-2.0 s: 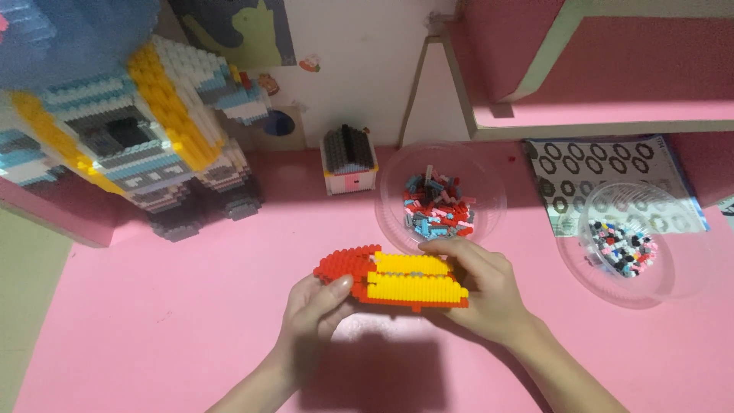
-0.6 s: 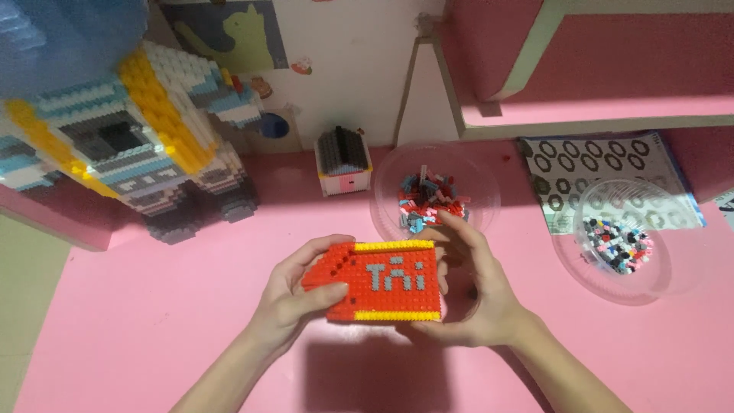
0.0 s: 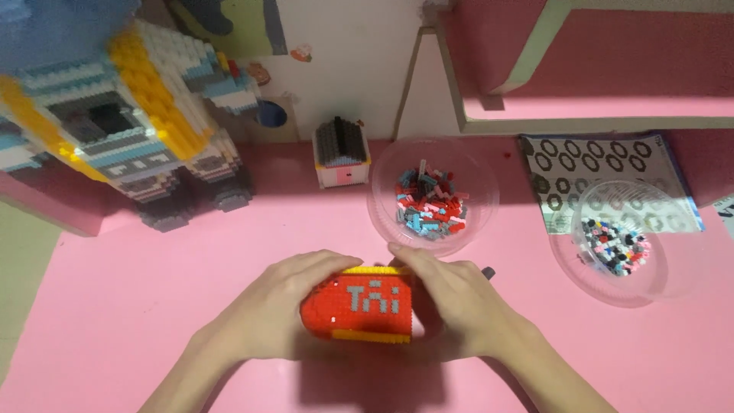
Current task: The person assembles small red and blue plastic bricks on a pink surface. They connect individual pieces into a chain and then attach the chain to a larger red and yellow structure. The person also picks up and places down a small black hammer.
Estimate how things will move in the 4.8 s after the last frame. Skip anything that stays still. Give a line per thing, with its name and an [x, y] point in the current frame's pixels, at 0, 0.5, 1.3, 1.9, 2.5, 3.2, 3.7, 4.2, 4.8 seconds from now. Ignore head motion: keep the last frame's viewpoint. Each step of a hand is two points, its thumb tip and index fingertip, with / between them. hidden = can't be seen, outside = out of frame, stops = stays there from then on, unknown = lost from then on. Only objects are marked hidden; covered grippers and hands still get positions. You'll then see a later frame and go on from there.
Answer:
red and yellow brick structure: [359, 304] [360, 309] [335, 304] [335, 304] [344, 311] [341, 314] [338, 315] [348, 311] [350, 333]
left hand: [351, 346]/[360, 270] [337, 331]/[365, 265] [369, 351]/[354, 264] [364, 346]/[353, 258] [364, 342]/[347, 252] [354, 340]/[346, 253] [362, 357]/[349, 257] [347, 311]/[359, 265] [359, 347]/[362, 339]
right hand: [403, 340]/[396, 247] [380, 293]/[379, 277] [436, 198]/[444, 187] [441, 357]/[426, 333] [425, 368]/[426, 331] [425, 365]/[425, 339] [426, 364]/[426, 338] [426, 352]/[432, 330] [375, 326]/[381, 323]

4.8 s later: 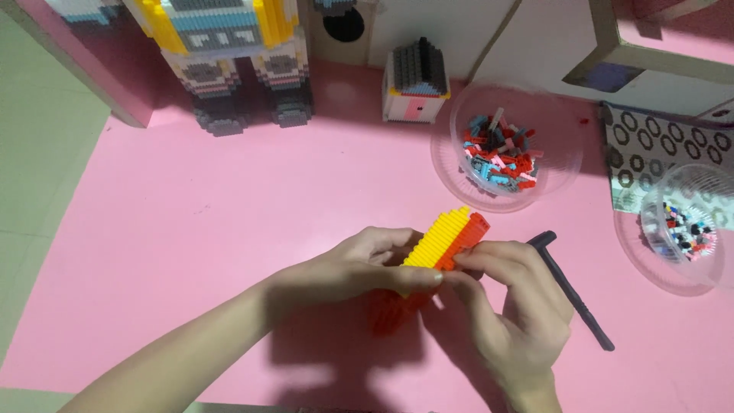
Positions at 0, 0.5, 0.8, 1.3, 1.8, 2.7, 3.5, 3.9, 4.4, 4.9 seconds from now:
red and yellow brick structure: [431, 264] [431, 258] [408, 251] [409, 260] [409, 260] [409, 260] [406, 256] [412, 257] [418, 257] [428, 259]
short red brick: [455, 264] [517, 282] [507, 291] [501, 287] [496, 290] [493, 292] [453, 239] [446, 246] [447, 236] [454, 229]
left hand: [437, 280]/[432, 275] [430, 296]/[448, 239] [395, 277]/[417, 209] [409, 296]/[419, 219] [421, 308]/[421, 228] [392, 310]/[413, 183] [408, 293]/[418, 203] [405, 281]/[422, 207] [418, 309]/[426, 210] [416, 296]/[428, 207]
right hand: [455, 263]/[462, 260] [527, 281]/[527, 281] [509, 300]/[513, 296] [501, 298]/[507, 285] [499, 299]/[500, 285] [497, 299]/[499, 284] [466, 236]/[468, 235] [454, 251]/[465, 247] [461, 248]/[462, 240] [467, 242]/[470, 237]

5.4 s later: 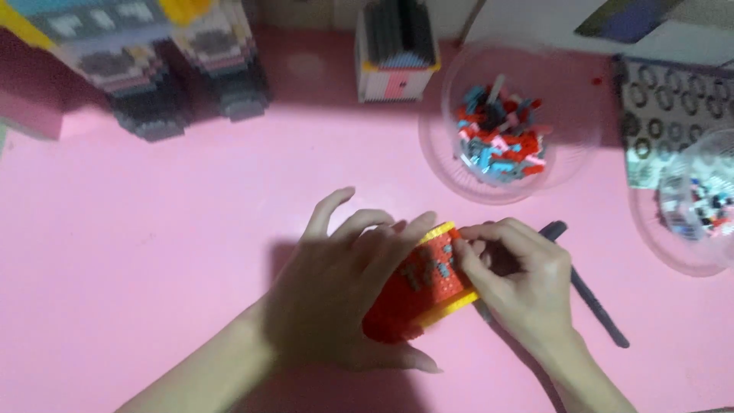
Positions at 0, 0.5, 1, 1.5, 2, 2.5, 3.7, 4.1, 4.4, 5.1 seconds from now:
red and yellow brick structure: [422, 281] [426, 278] [423, 324] stops
short red brick: [455, 235] [488, 227] stops
small red brick: hidden hidden hidden hidden [398, 256] [409, 242] [395, 221] [393, 225] [397, 232] [398, 252]
small red brick: hidden hidden hidden hidden hidden hidden [529, 120] [419, 238] [421, 226] [426, 220]
left hand: [431, 375]/[432, 216] [447, 345]/[407, 231] [436, 314]/[399, 222] [379, 340]/[391, 249] [375, 355]/[394, 251] [400, 256]/[409, 227] [396, 223]/[392, 224] [390, 237]/[385, 235] [395, 238]/[391, 240] [398, 251]/[392, 258]
right hand: [460, 241]/[460, 236] [500, 244]/[499, 227] [537, 155]/[534, 145] [429, 273]/[430, 256] [412, 261]/[404, 253] [422, 244]/[413, 241] [533, 122]/[537, 116] [426, 244]/[415, 230] [425, 227]/[417, 219] [432, 222]/[426, 216]

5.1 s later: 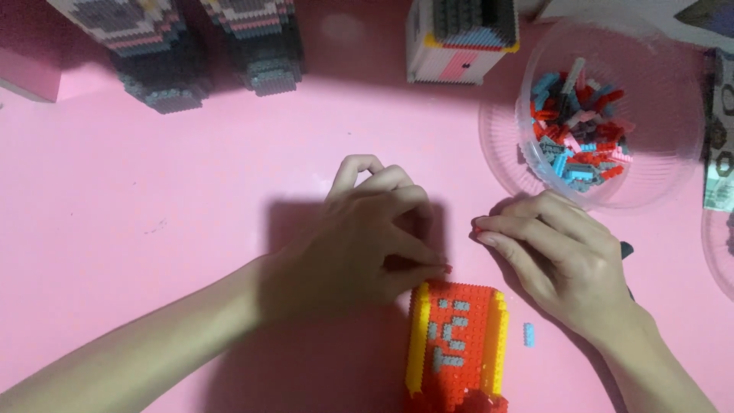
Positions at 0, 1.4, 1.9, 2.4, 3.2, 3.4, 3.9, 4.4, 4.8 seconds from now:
small red brick: [446, 270] [445, 270] [442, 257] [439, 244] [440, 232] stops
small red brick: [476, 231] [461, 246] [467, 248] stops
small red brick: hidden hidden hidden [578, 251] [482, 236] [459, 239] [452, 237] stops
left hand: [447, 269]/[438, 276] [451, 271]/[439, 264] [448, 262]/[426, 254] [443, 250]/[435, 250] [433, 237]/[432, 242] [422, 233]/[416, 248] [416, 238]/[414, 252] [422, 241]/[422, 251] [440, 234]/[438, 243]
right hand: [486, 237]/[479, 228] [481, 252]/[468, 239] [578, 132]/[570, 111] [581, 264]/[583, 269] [469, 247]/[468, 231] [456, 249]/[456, 235] [452, 246]/[458, 239] [450, 244]/[448, 238] [444, 242]/[438, 235]

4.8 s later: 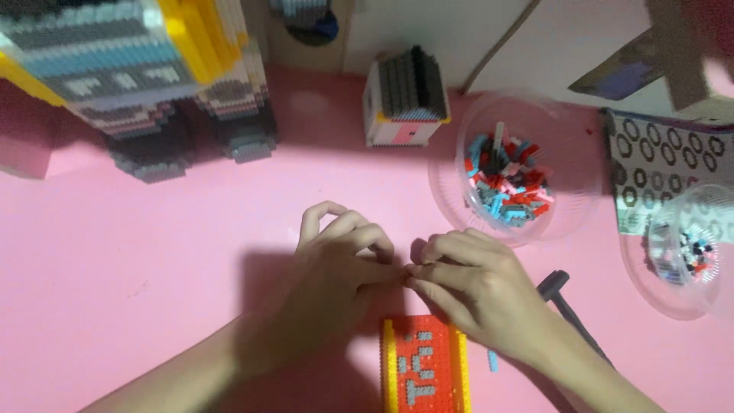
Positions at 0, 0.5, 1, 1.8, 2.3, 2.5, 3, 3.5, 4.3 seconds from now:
small red brick: [431, 286] [431, 286] [439, 274] [433, 272] [426, 267] [428, 269] [440, 276] [438, 269] [441, 269]
left hand: [405, 275]/[404, 284] [398, 266]/[390, 292] [400, 281]/[394, 287] [400, 267]/[394, 287] [399, 276]/[397, 286] [391, 277]/[392, 288] [378, 266]/[391, 290] [380, 271]/[389, 286] [415, 300]/[379, 298]
right hand: [408, 282]/[404, 276] [463, 281]/[452, 260] [440, 282]/[437, 264] [440, 278]/[436, 260] [429, 274]/[426, 261] [441, 283]/[425, 258] [517, 195]/[503, 173] [510, 186]/[503, 183] [500, 180]/[498, 163]

